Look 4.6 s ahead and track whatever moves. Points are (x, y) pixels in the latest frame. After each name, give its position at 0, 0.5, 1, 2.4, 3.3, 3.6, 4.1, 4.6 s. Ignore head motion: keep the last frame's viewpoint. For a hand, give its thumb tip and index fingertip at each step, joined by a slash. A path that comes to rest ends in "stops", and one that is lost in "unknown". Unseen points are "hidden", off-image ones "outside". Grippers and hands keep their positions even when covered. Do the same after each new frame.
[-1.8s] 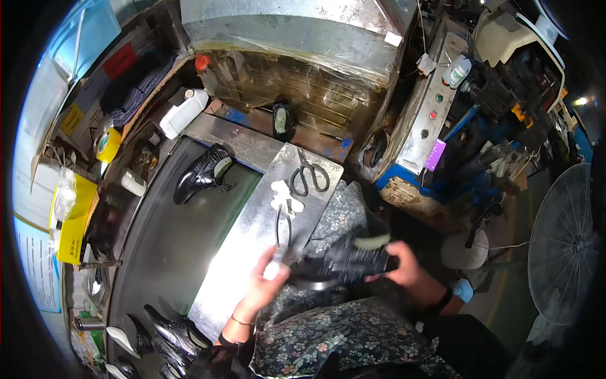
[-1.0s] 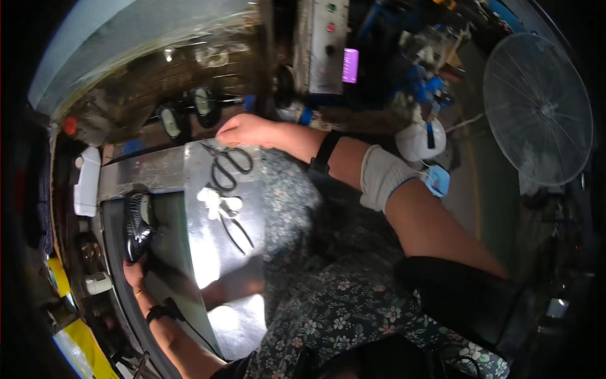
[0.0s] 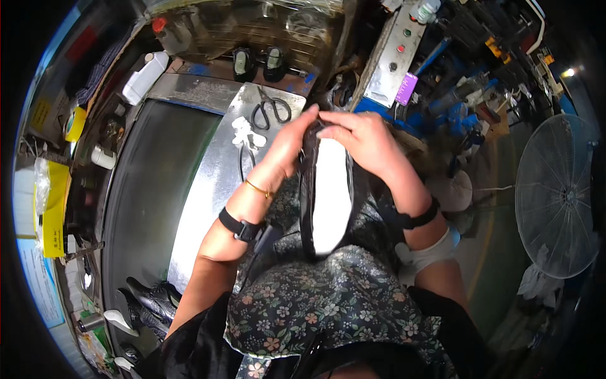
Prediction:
black leather shoe: (327, 189) (325, 193) (316, 182) (301, 186) (513, 73) (516, 75) (522, 80) (525, 82)
left hand: (311, 107)/(328, 118) (304, 141)/(315, 148) (314, 153)/(311, 132) (269, 162)/(286, 155) (313, 199)/(316, 195) stops
right hand: (323, 134)/(324, 118) (316, 157)/(317, 148) (331, 179)/(325, 181) (309, 167)/(311, 152) (496, 97)/(504, 78) (496, 96)/(504, 78) (495, 100)/(505, 83) (502, 101)/(511, 84)

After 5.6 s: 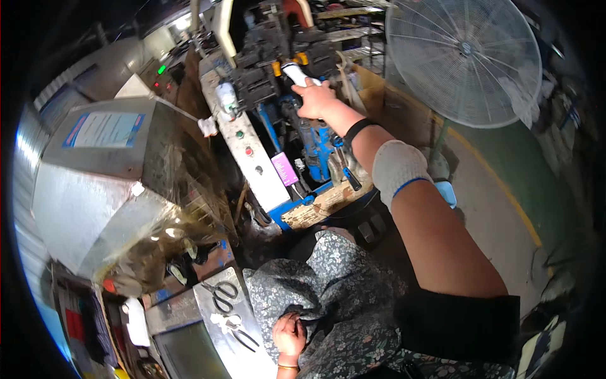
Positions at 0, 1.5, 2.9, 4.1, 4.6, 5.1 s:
black leather shoe: (297, 81) (240, 203) (240, 203) (240, 203) (303, 92) (255, 211)
black leather shoe: hidden (292, 326) (292, 315) (287, 325) (230, 358) (241, 362)
left hand: (298, 322)/(298, 318) (237, 312)/(247, 306) (248, 318)/(258, 308) (297, 339)/(265, 335) (261, 372)/(230, 368) (273, 332)/(264, 320)
right hand: (304, 113)/(296, 88) (257, 321)/(249, 310) (284, 314)/(281, 303) (243, 294)/(243, 310) (301, 121)/(297, 98) (299, 217)/(290, 180)

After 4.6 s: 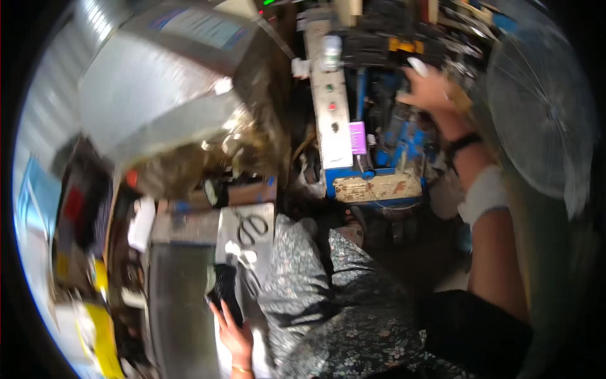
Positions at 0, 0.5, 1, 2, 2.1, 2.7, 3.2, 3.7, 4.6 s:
black leather shoe: (419, 74) (343, 153) (294, 319) (214, 192) stops
black leather shoe: (224, 292) (233, 301) (233, 301) (284, 202) (336, 139) (413, 71) (407, 70) (413, 77) (423, 90)
black leather shoe: hidden hidden hidden hidden hidden hidden hidden outside (282, 279)
left hand: (249, 319)/(222, 302) (291, 282)/(286, 267) (297, 308)/(284, 289) (268, 291)/(263, 268) (285, 303)/(280, 283) (304, 298)/(302, 289) (291, 294)/(290, 288) outside (251, 267)/(279, 256)
right hand: (398, 100)/(402, 78) (373, 180)/(380, 143) (330, 310)/(311, 298) (310, 242)/(298, 201) (368, 176)/(365, 134) (409, 101)/(412, 75) (411, 91)/(407, 70) (372, 114)/(368, 100) (282, 252)/(274, 229)

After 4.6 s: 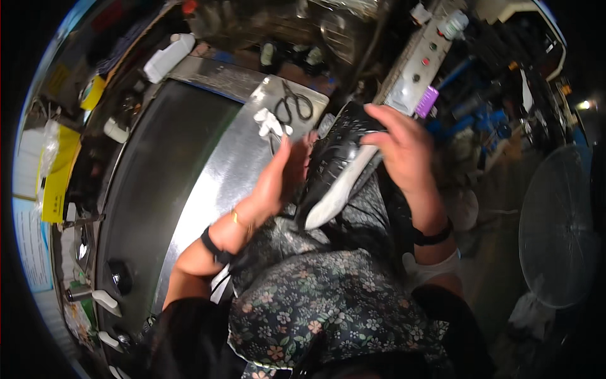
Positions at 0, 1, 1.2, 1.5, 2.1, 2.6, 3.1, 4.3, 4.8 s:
black leather shoe: (524, 92) (524, 92) (524, 92) (524, 92) (524, 92) (524, 92) (524, 92) (310, 227) (283, 60)
black leather shoe: (339, 169) (340, 188) (337, 185) (327, 192) (331, 191) (302, 181) (241, 171) (225, 175) (231, 169)
left hand: (294, 139)/(324, 148) (342, 144)/(346, 144) (352, 155)/(350, 136) (330, 160)/(328, 145) (334, 163)/(336, 145) (292, 176)/(278, 166) (232, 208)/(210, 174) (310, 220)/(302, 185) (237, 166)/(215, 156)
right hand: (360, 140)/(370, 110) (340, 162)/(341, 149) (357, 172)/(359, 155) (354, 167)/(329, 170) (333, 180)/(343, 160) (303, 177)/(321, 160) (434, 110)/(432, 109) (347, 219)/(327, 202) (281, 77)/(288, 63)

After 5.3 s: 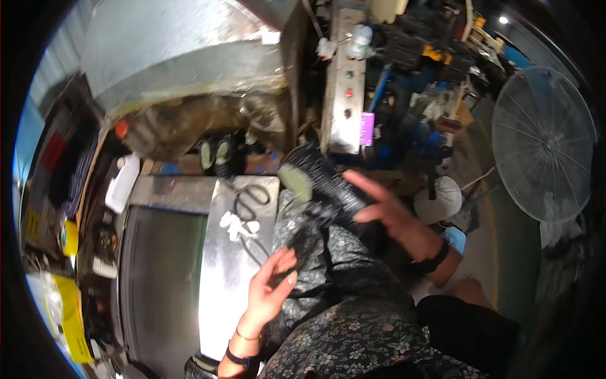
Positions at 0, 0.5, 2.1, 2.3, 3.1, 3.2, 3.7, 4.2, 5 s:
black leather shoe: (327, 188) (449, 77) hidden hidden hidden hidden hidden hidden (453, 95)
black leather shoe: hidden hidden outside outside (268, 299) (293, 292) (312, 278) (305, 274) (295, 271)
left hand: (294, 278)/(283, 251) (291, 293)/(285, 283) (285, 319)/(267, 294) (199, 354)/(182, 357) (248, 304)/(268, 290) (239, 265)/(270, 246) (305, 227)/(303, 219) (299, 246)/(292, 228) (267, 245)/(271, 256)
right hand: (361, 220)/(349, 174) (453, 101)/(454, 79) unknown

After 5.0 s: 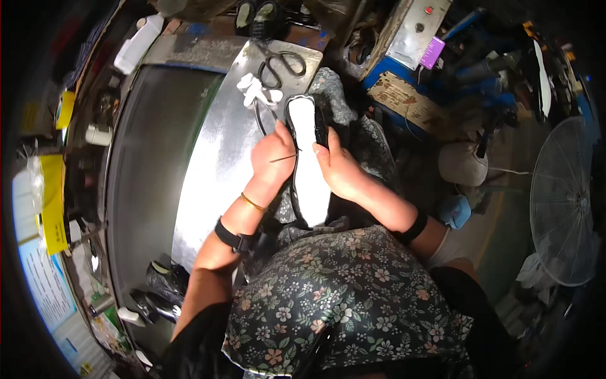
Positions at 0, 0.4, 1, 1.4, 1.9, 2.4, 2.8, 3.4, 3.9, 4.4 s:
black leather shoe: (540, 78) (540, 78) (540, 78) (535, 65) (253, 110) (224, 17) stops
black leather shoe: (308, 161) (308, 164) (234, 144) (234, 130) (234, 130) (234, 130) (235, 141) (330, 82) (546, 62) (536, 59)
left hand: (285, 121)/(284, 136) (300, 164)/(281, 146) (251, 199)/(217, 173) (257, 165)/(265, 151) (216, 128)/(235, 105) (222, 20)/(216, 12) (242, 101)/(228, 78) (281, 96)/(290, 77) (321, 181)/(322, 171) (331, 175)/(332, 166)
right hand: (315, 147)/(329, 128) (318, 157)/(328, 133) (513, 60)/(521, 52) (516, 92)/(537, 78) (322, 105)/(317, 55) (253, 34)/(276, 14) (301, 54)/(295, 48) (360, 128)/(353, 77) (536, 83)/(546, 66) (516, 74)/(528, 60)

